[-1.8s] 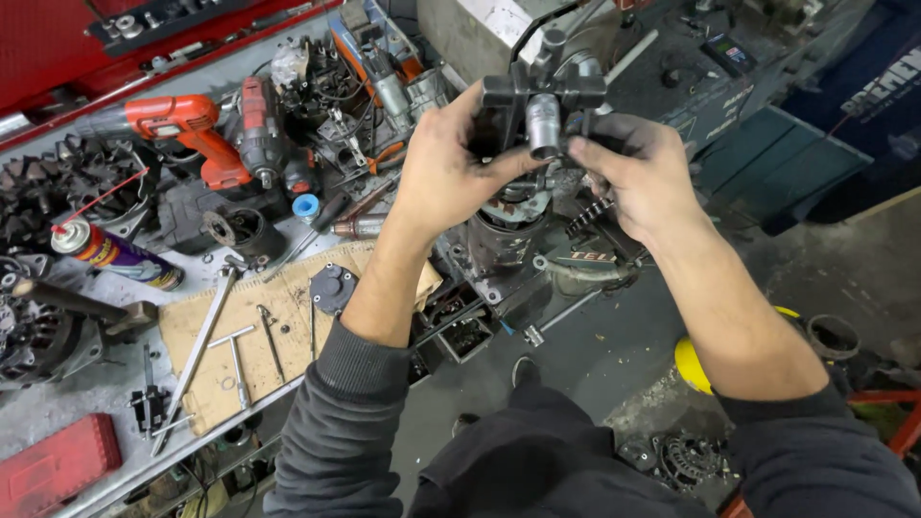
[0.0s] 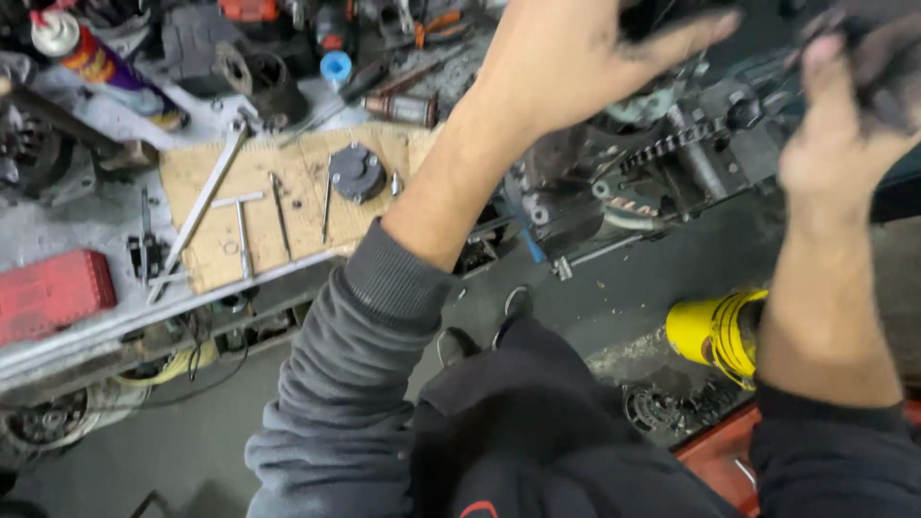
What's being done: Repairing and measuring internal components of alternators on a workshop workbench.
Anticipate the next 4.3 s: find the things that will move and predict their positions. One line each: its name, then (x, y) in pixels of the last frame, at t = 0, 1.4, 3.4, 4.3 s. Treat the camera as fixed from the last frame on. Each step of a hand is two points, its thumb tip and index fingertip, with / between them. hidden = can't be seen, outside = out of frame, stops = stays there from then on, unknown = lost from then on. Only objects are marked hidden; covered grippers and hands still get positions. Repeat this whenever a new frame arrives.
thin dark metal key wrench: (849, 40) (582, 471) hidden hidden
right hand: (821, 46)/(854, 72) (610, 464)/(589, 463) (509, 423)/(530, 428) (420, 305)/(404, 277)

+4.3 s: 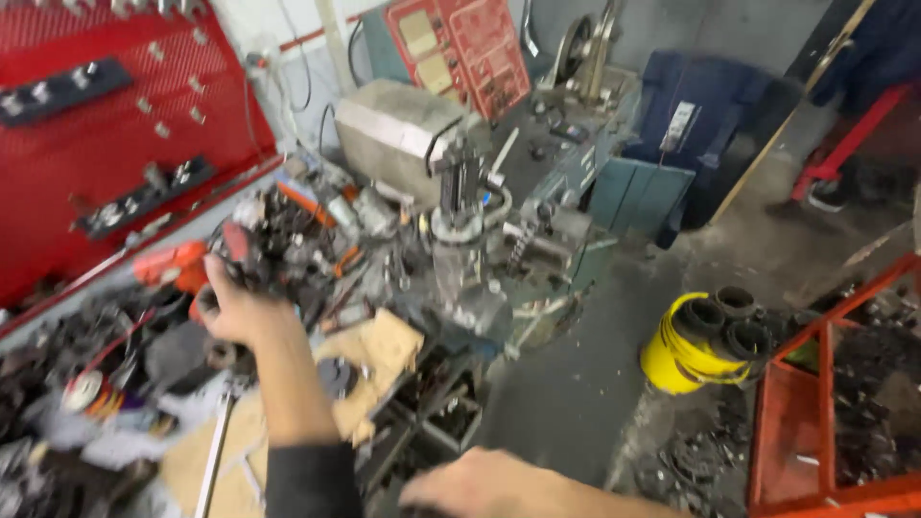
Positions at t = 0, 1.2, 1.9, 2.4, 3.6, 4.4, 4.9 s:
black bearing puller with silver socket handle: (459, 180) (456, 157) (456, 152) (463, 150) (459, 153) (446, 158) (464, 149)
thin dark metal key wrench: hidden (488, 204) (494, 194) (484, 199) (509, 187) (526, 220) (515, 207)
left hand: (210, 263)/(216, 277) (461, 170)/(450, 143) (472, 175)/(455, 139) (481, 173)/(455, 139) (472, 174)/(451, 135) (473, 182)/(433, 155) (488, 181)/(457, 143)
right hand: (438, 508)/(415, 493) (465, 182)/(481, 167) (466, 171)/(473, 154) (480, 165)/(488, 155) (484, 181)/(484, 167) (534, 224)/(530, 226) (528, 210)/(523, 199)

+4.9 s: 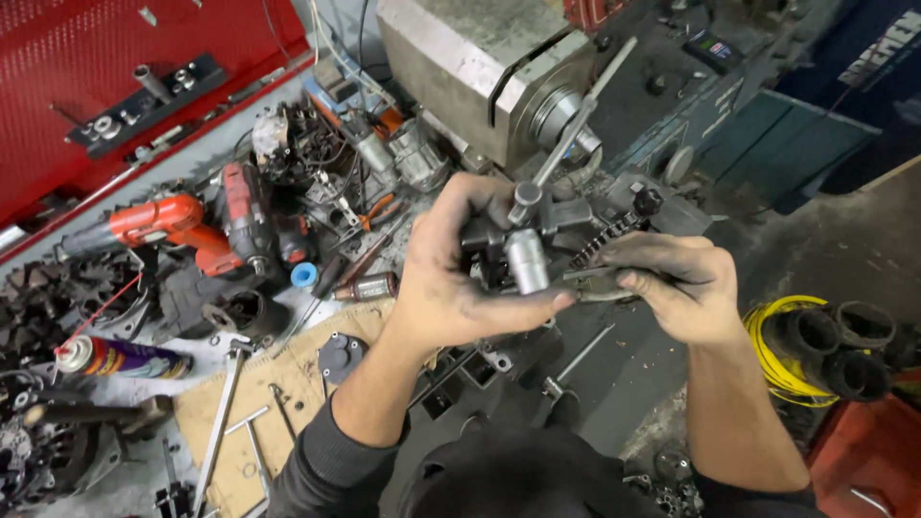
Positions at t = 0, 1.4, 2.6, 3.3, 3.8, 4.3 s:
thin dark metal key wrench: (597, 272) (576, 264) (589, 270) (602, 238) (574, 230) (574, 224)
left hand: (560, 299)/(514, 216) (561, 284)/(518, 199) (548, 293)/(505, 206) (545, 302)/(498, 204) (509, 278)/(492, 206) (509, 280)/(489, 204)
right hand: (617, 283)/(613, 263) (607, 272)/(584, 249) (612, 290)/(605, 252) (637, 228)/(632, 213) (604, 224)/(599, 212) (603, 219)/(598, 212)

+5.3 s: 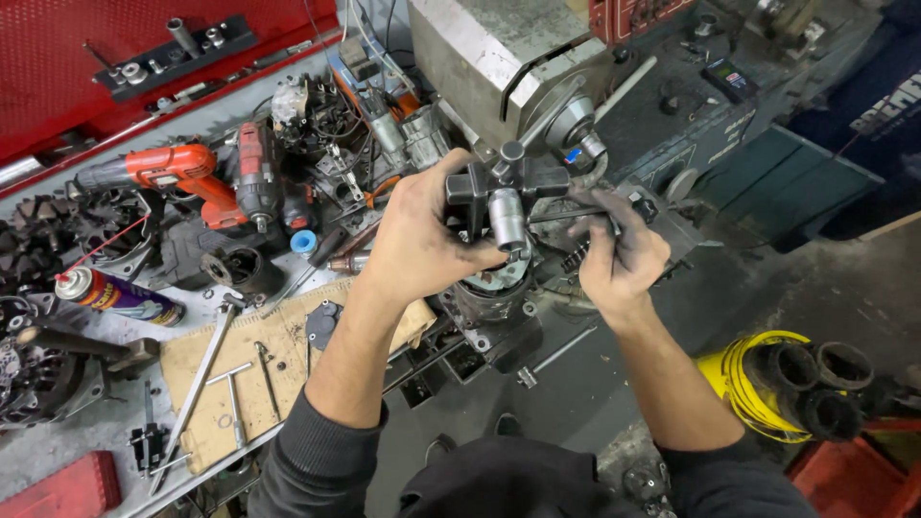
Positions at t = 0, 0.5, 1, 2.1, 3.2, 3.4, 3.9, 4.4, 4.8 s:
black bearing puller with silver socket handle: (505, 191) (497, 190) (494, 202) (508, 176) (501, 176) (499, 176) (492, 180) (483, 187) (487, 186)
thin dark metal key wrench: (567, 214) (550, 215) (558, 223) (593, 230) (551, 270) (545, 266) (532, 272) (528, 283) (521, 249)
right hand: (596, 215)/(598, 192) (589, 252)/(583, 200) (598, 241)/(576, 210) (609, 186)/(590, 182) (533, 245)/(536, 240) (529, 241)/(525, 236) (515, 295)/(520, 249) (532, 314)/(525, 261) (552, 244)/(541, 258)

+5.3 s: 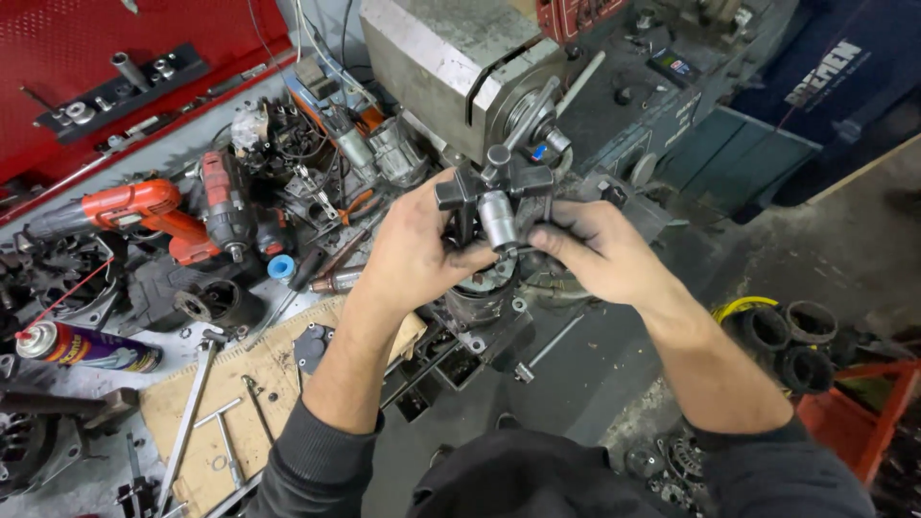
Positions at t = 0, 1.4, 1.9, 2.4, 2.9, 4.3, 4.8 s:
black bearing puller with silver socket handle: (494, 194) (496, 195) (495, 194) (497, 198) (492, 199) (494, 192) (508, 182)
left hand: (508, 246)/(482, 190) (509, 240)/(481, 206) (512, 243)/(480, 206) (511, 242)/(485, 207) (509, 239)/(483, 200) (529, 238)/(496, 193) (536, 238)/(496, 179)
right hand: (537, 229)/(536, 250) (541, 214)/(537, 208) (533, 221)/(535, 210) (558, 224)/(534, 210) (556, 204)/(545, 210) (561, 212)/(533, 191) (540, 216)/(532, 205)

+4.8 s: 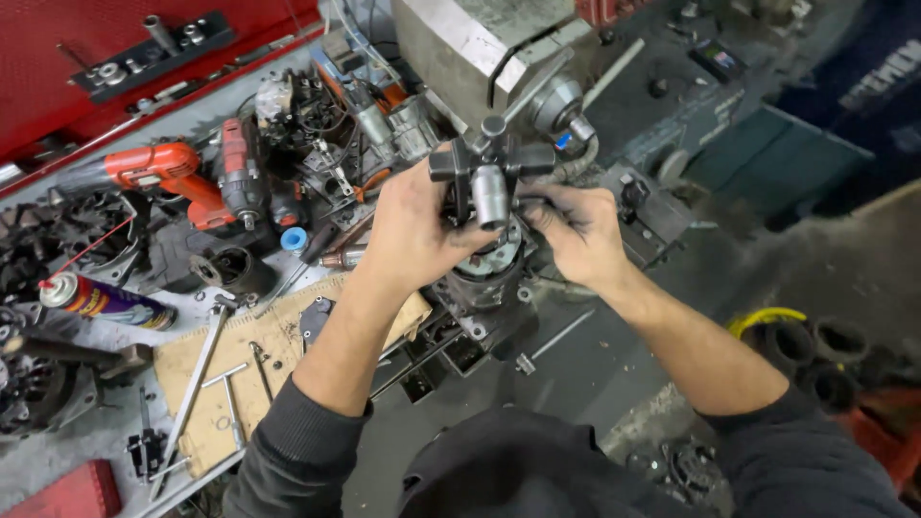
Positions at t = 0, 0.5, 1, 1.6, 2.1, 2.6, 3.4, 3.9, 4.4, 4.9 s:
black bearing puller with silver socket handle: (489, 170) (507, 164) (497, 162) (506, 152) (505, 164) (497, 172) (495, 169) (512, 156) (524, 149) (517, 158)
thin dark metal key wrench: (528, 203) (538, 223) (547, 244) (549, 235) (553, 199) (545, 200) (536, 200) (552, 204) (586, 199) hidden
left hand: (513, 227)/(478, 166) (502, 224)/(491, 168) (492, 215)/(480, 160) (494, 206)/(483, 157) (507, 231)/(481, 165) (489, 232)/(486, 167) (493, 221)/(472, 155) (511, 212)/(486, 146) (511, 200)/(490, 143) (511, 208)/(482, 137)
right hand: (527, 208)/(522, 197) (548, 212)/(540, 207) (545, 202)/(562, 234) (551, 274)/(548, 223) (568, 205)/(559, 186) (542, 109)/(535, 158) (546, 197)/(535, 174) (560, 205)/(567, 234) (563, 215)/(563, 227) (575, 245)/(563, 205)

